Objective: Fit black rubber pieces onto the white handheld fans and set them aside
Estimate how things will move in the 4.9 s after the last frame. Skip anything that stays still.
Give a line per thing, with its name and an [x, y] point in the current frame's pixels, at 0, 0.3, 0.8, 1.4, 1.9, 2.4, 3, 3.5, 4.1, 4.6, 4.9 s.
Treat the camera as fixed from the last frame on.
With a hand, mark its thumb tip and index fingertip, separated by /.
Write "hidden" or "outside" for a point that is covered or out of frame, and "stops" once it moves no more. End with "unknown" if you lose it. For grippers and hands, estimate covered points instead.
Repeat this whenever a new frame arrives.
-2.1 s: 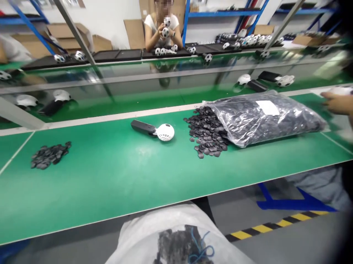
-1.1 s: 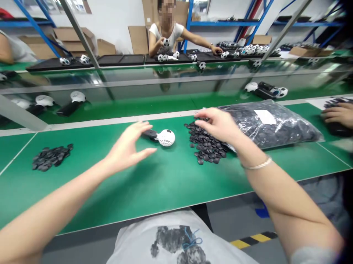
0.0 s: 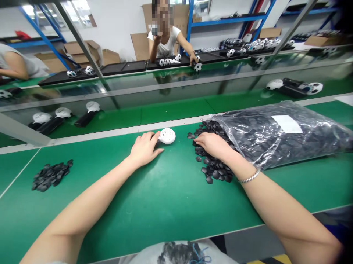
white handheld fan with black handle: [164, 136] [169, 144] [173, 145] [172, 144] [172, 143] [169, 145] [170, 145] [170, 144] [170, 144] [173, 142] [172, 140]
left hand: [163, 147]/[161, 132] [166, 155]/[165, 141] [172, 151]/[175, 133] [176, 150]/[175, 134] [176, 149]/[175, 135] [166, 146]/[179, 136] [164, 145]/[178, 136] [174, 155]/[179, 135] [179, 152]/[179, 137] [177, 154]/[182, 137] [173, 152]/[180, 137]
right hand: [197, 141]/[195, 142] [198, 143]/[195, 142] [187, 146]/[184, 145] [179, 148]/[179, 148] [179, 147]/[183, 145] [190, 139]/[189, 139] [187, 142]/[185, 142] [181, 149]/[180, 149] [184, 139]/[184, 136] [192, 139]/[188, 137] [188, 145]/[185, 145]

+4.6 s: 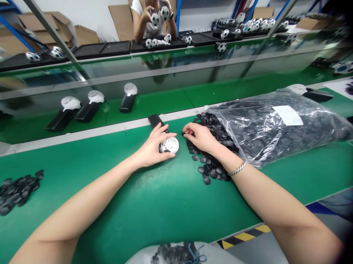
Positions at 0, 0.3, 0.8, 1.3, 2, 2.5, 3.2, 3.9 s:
white handheld fan with black handle: [166, 139] [165, 138] [166, 138] [168, 137] [170, 136] [174, 141] [171, 139] [167, 95]
left hand: [172, 155]/[176, 135] [167, 153]/[174, 135] [174, 151]/[176, 138] [172, 151]/[175, 139] [174, 154]/[174, 136] [163, 155]/[171, 136] [171, 154]/[173, 137] [169, 107]/[163, 98]
right hand: [186, 135]/[183, 133] [183, 145]/[179, 145] [175, 147]/[177, 146] [173, 148]/[176, 147] [188, 145]/[188, 140] [196, 141]/[189, 141] [174, 148]/[174, 149] [185, 141]/[186, 137]

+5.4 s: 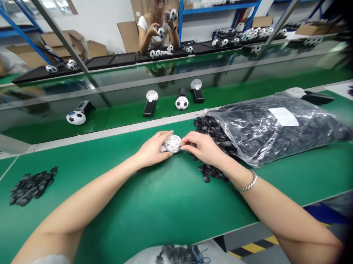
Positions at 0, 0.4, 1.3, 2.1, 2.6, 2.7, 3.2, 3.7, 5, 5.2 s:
white handheld fan with black handle: [170, 144] [170, 142] [163, 145] [162, 144] [161, 144] [161, 144] [164, 144] [164, 143] [166, 141] [168, 141]
left hand: [171, 155]/[173, 132] [175, 153]/[173, 133] [157, 150]/[171, 136] [160, 154]/[172, 137] [173, 155]/[172, 137] [173, 155]/[172, 138] [173, 157]/[174, 139] [164, 158]/[171, 138] [171, 160]/[177, 141] [171, 160]/[178, 142]
right hand: [183, 147]/[182, 148] [177, 149]/[179, 150] [186, 141]/[185, 140] [179, 149]/[179, 149] [173, 151]/[173, 147] [173, 151]/[174, 144] [178, 149]/[179, 144] [184, 155]/[182, 153] [172, 158]/[176, 156] [171, 159]/[175, 156]

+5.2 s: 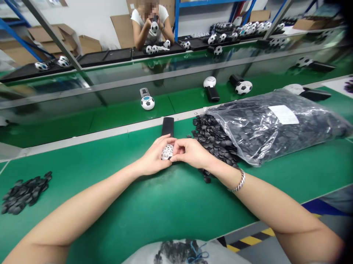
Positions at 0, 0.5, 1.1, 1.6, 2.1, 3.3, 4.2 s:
white handheld fan with black handle: [168, 144] [167, 145] [171, 146] [169, 148] [159, 123] hidden [185, 99]
white handheld fan with black handle: hidden hidden hidden hidden hidden [147, 127] [163, 154]
left hand: [170, 161]/[177, 143] [170, 161]/[171, 143] [167, 162]/[170, 143] [172, 159]/[171, 145] [157, 133]/[156, 121] [158, 93]/[163, 100] [169, 164]/[169, 141]
right hand: [170, 160]/[175, 157] [192, 133]/[194, 135] [178, 151]/[177, 152] [172, 156]/[171, 155] [185, 142]/[186, 135] [189, 138]/[186, 138] [175, 160]/[172, 160]

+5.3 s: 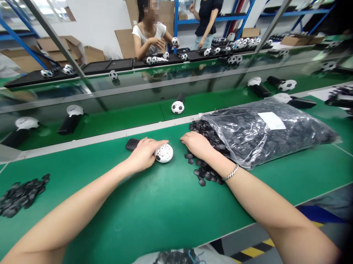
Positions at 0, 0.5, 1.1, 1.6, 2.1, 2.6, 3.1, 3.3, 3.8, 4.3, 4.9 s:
left hand: [151, 154]/[168, 142] [152, 154]/[167, 143] [162, 162]/[168, 142] [169, 161]/[170, 143] [170, 165]/[170, 143] [170, 163]/[170, 144] [170, 165]/[172, 145] [167, 166]/[175, 150] [167, 166]/[175, 150] [171, 163]/[176, 152] [165, 161]/[163, 146]
right hand: [184, 142]/[182, 142] [182, 145]/[178, 141] [172, 158]/[170, 157] [168, 157]/[169, 150] [169, 158]/[169, 157] [174, 155]/[176, 151] [188, 155]/[187, 157] [188, 152]/[185, 154] [174, 159]/[173, 159] [170, 160]/[173, 159] [175, 159]/[174, 158]

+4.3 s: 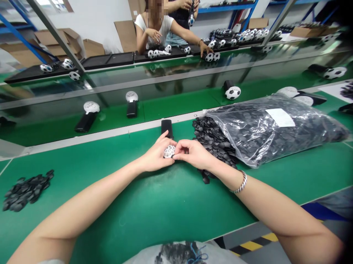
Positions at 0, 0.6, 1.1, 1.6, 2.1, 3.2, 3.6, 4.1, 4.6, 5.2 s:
white handheld fan with black handle: [168, 144] [165, 144] [169, 145] [168, 146] [167, 145] [169, 100] stops
white handheld fan with black handle: [132, 103] [132, 103] [132, 103] [132, 103] [132, 103] [172, 93] [167, 130] [168, 152] [168, 148] [168, 148]
left hand: [175, 160]/[180, 150] [168, 158]/[167, 143] [161, 159]/[168, 144] [169, 158]/[171, 144] [170, 157]/[170, 145] [180, 105]/[171, 95] [155, 150]/[158, 130] [166, 169]/[168, 141] [164, 159]/[167, 135] [166, 159]/[168, 136]
right hand: [174, 157]/[177, 157] [178, 156]/[177, 155] [175, 155]/[174, 155] [170, 154]/[172, 154] [170, 153]/[172, 153] [200, 139]/[200, 139] [196, 138]/[193, 139] [185, 143]/[181, 143] [181, 149]/[177, 148] [178, 153]/[176, 153]

